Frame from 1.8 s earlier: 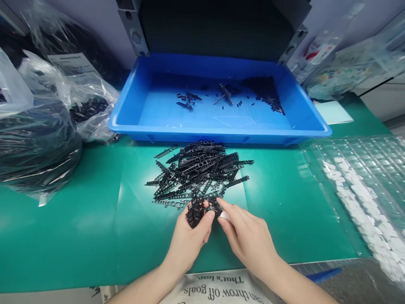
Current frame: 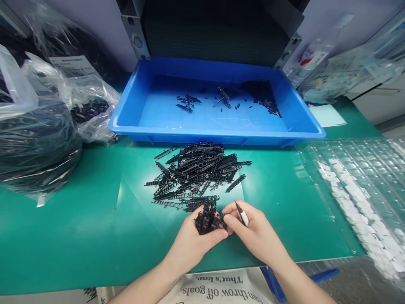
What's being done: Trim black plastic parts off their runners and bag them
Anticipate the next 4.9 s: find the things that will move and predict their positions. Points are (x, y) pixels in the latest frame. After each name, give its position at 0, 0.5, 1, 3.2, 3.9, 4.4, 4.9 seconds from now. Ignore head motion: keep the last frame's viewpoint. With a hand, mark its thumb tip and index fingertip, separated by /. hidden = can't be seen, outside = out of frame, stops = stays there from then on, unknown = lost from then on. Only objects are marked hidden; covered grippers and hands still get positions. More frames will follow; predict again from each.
white-handled trimming knife: (242, 215) (229, 223) (227, 226) hidden (241, 205) (229, 214) (217, 220)
bunch of black plastic strips: hidden hidden hidden hidden (208, 213) (207, 226) (207, 216)
left hand: (226, 228)/(219, 225) (221, 220)/(216, 227) (222, 221)/(216, 227) unknown
right hand: (225, 214)/(226, 220) (232, 225)/(219, 213) (230, 229)/(216, 212) unknown

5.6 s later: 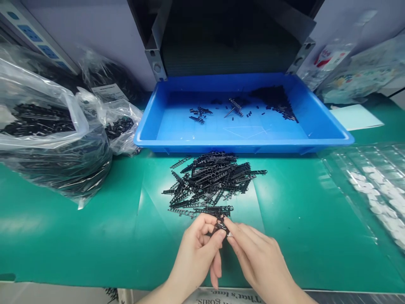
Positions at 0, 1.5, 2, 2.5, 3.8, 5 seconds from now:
white-handled trimming knife: (227, 233) (243, 203) (237, 207) (246, 207) (226, 222) (230, 204)
bunch of black plastic strips: (219, 226) (206, 206) (204, 213) (209, 220) stops
left hand: (227, 226)/(220, 234) (211, 206)/(210, 211) (208, 212)/(211, 214) (222, 223)/(223, 224) (219, 216)/(218, 217) (217, 215)/(208, 222)
right hand: (235, 236)/(219, 220) (229, 203)/(222, 195) (224, 211)/(218, 198) (231, 208)/(223, 205) (230, 223)/(217, 209) (231, 203)/(223, 201)

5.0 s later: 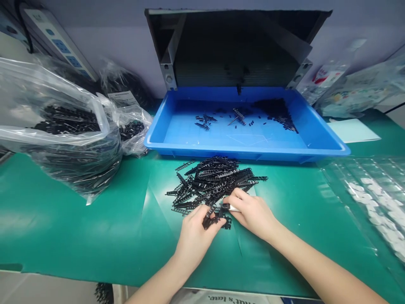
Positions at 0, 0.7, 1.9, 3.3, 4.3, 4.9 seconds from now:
white-handled trimming knife: (232, 208) (252, 212) (235, 231) (244, 230) (255, 219) (246, 228)
bunch of black plastic strips: (210, 220) (213, 234) (215, 226) (211, 216) (214, 225) (214, 225)
left hand: (219, 217)/(211, 223) (228, 237)/(225, 236) (229, 227)/(224, 227) (224, 215)/(222, 215) (233, 226)/(219, 229) (232, 228)/(228, 227)
right hand: (233, 206)/(225, 205) (234, 210)/(236, 220) (240, 234)/(226, 218) (227, 227)/(233, 242) (238, 220)/(239, 227) (244, 230)/(231, 217)

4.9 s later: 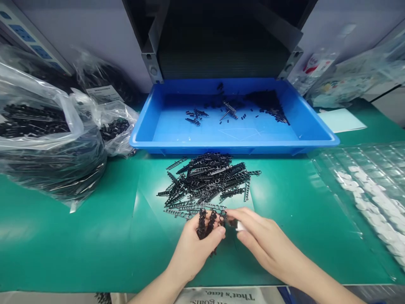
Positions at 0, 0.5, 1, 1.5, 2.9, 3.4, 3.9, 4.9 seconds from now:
white-handled trimming knife: (239, 225) (231, 232) (237, 212) (248, 211) (226, 224) (232, 221) (239, 223) (223, 229)
bunch of black plastic strips: (206, 225) (207, 226) (177, 214) (183, 226) (202, 221) (171, 212) (189, 223) (198, 226)
left hand: (225, 226)/(221, 225) (223, 227)/(218, 229) (193, 210)/(189, 220) (199, 215)/(201, 215) (218, 219)/(215, 217) (189, 206)/(188, 211) (202, 221)/(198, 228) (215, 224)/(213, 220)
right hand: (237, 227)/(224, 215) (234, 232)/(220, 218) (228, 213)/(224, 204) (235, 209)/(232, 212) (230, 226)/(219, 212) (223, 225)/(222, 215) (229, 224)/(224, 224) (226, 232)/(215, 218)

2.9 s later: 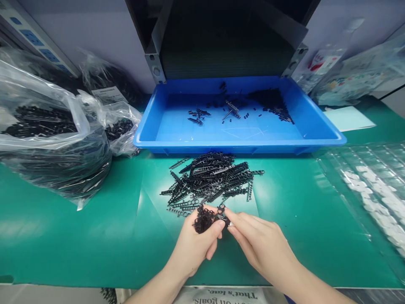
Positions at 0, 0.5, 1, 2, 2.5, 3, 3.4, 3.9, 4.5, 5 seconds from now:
white-handled trimming knife: (228, 224) (235, 220) (242, 223) (226, 229) (224, 226) (236, 225) (232, 223) (226, 231) (223, 232) (226, 227)
bunch of black plastic strips: (205, 220) (174, 210) (192, 222) (201, 225) (200, 224) (187, 220) (200, 224) (200, 223) (200, 223) (196, 223)
left hand: (221, 218)/(218, 217) (192, 205)/(191, 210) (205, 220)/(201, 226) (218, 223)/(215, 219) (214, 220)/(211, 221) (205, 222)/(201, 222) (219, 228)/(217, 228) (219, 226)/(215, 225) (218, 227)/(215, 223) (213, 222)/(211, 227)
right hand: (233, 225)/(222, 211) (225, 224)/(225, 214) (232, 224)/(227, 224) (229, 231)/(217, 217) (229, 227)/(218, 211) (232, 224)/(223, 223) (230, 228)/(219, 213) (229, 234)/(215, 222) (229, 234)/(214, 219) (230, 230)/(217, 212)

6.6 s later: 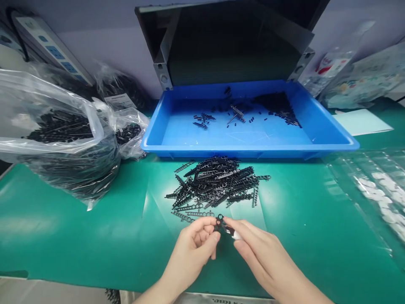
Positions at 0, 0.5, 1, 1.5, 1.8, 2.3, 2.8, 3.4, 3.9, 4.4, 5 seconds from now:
white-handled trimming knife: (235, 234) (227, 238) (225, 238) (222, 239) (225, 238) (227, 234) (226, 236) (222, 236) (222, 238) (220, 239) (218, 227)
bunch of black plastic strips: (220, 225) (218, 228) (217, 229) (216, 229) (211, 228) (189, 206) (193, 232) (197, 235) (195, 238) (195, 242) (170, 226)
black plastic strip with rings: hidden hidden hidden hidden hidden hidden (172, 222) (172, 222) (172, 222) (172, 222) (195, 230)
left hand: (220, 232)/(220, 227) (223, 233)/(218, 230) (221, 233)/(215, 232) (221, 231)/(214, 235) (209, 230)/(209, 232) (188, 207)/(191, 205) (205, 227)/(202, 226) (217, 231)/(214, 230) (217, 232)/(216, 231) (214, 232)/(210, 238) (178, 212)/(180, 220)
right hand: (236, 237)/(222, 221) (231, 241)/(217, 224) (230, 242)/(215, 225) (229, 243)/(216, 226) (231, 243)/(218, 225) (230, 239)/(218, 226) (229, 241)/(215, 225) (226, 239)/(212, 226) (227, 241)/(211, 225) (224, 242)/(210, 227) (217, 229)/(212, 223)

